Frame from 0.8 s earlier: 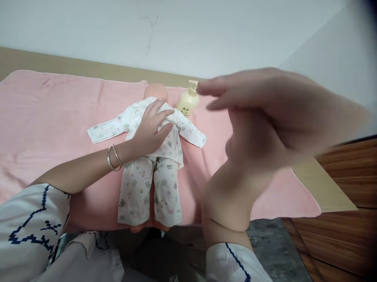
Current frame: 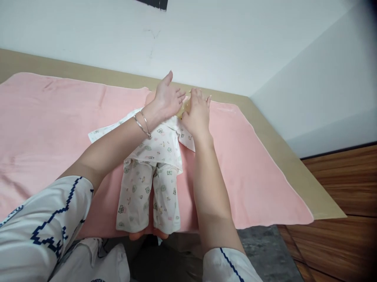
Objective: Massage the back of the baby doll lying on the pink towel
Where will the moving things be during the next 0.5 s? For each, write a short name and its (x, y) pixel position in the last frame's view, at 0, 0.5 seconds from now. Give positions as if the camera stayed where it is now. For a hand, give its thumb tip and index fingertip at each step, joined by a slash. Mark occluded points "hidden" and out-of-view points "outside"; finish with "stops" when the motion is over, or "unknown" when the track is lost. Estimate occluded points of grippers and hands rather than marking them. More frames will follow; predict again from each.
left hand: (179, 77)/(187, 88) (166, 82)/(181, 94)

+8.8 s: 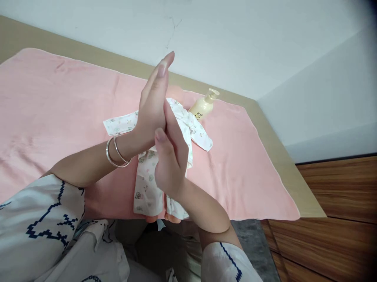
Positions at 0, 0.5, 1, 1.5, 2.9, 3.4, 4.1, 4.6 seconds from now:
baby doll in white patterned pajamas: (154, 150) (154, 150) (154, 150) (154, 150) (163, 141) stops
left hand: (162, 65)/(177, 52) (180, 105)/(186, 91) (189, 116)/(199, 107) (185, 118)/(200, 119) (163, 109)/(169, 106) (167, 109)/(170, 107) stops
right hand: (160, 126)/(157, 91) (190, 101)/(174, 82) (194, 103)/(189, 81) (195, 100)/(178, 83) (168, 118)/(162, 108) (165, 118)/(162, 111) (167, 118)/(161, 109) (165, 117)/(161, 108)

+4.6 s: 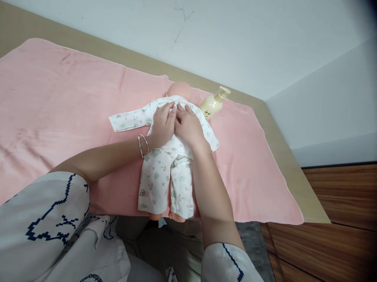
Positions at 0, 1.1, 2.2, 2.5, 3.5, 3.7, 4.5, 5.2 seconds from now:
left hand: (175, 106)/(178, 104) (179, 109)/(182, 107) (177, 107)/(177, 104) (175, 108)/(177, 105) (181, 111)/(184, 105) (179, 112)/(184, 105) (176, 109)/(175, 103) (174, 109)/(176, 103)
right hand: (173, 114)/(168, 105) (174, 112)/(172, 102) (182, 109)/(181, 102) (174, 116)/(173, 105) (187, 106)/(179, 105) (186, 107)/(181, 104) (183, 111)/(185, 107) (181, 112)/(179, 106)

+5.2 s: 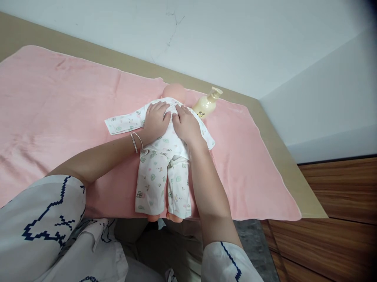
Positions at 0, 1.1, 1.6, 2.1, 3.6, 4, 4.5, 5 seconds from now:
left hand: (168, 111)/(171, 105) (173, 118)/(173, 111) (170, 113)/(170, 114) (171, 116)/(169, 115) (171, 115)/(171, 108) (171, 113)/(168, 114) (170, 116)/(170, 116) (172, 114)/(169, 116)
right hand: (175, 114)/(174, 108) (177, 113)/(175, 106) (176, 114)/(176, 118) (178, 114)/(177, 115) (178, 113)/(176, 113) (177, 114)/(175, 118) (179, 113)/(176, 112) (178, 114)/(177, 113)

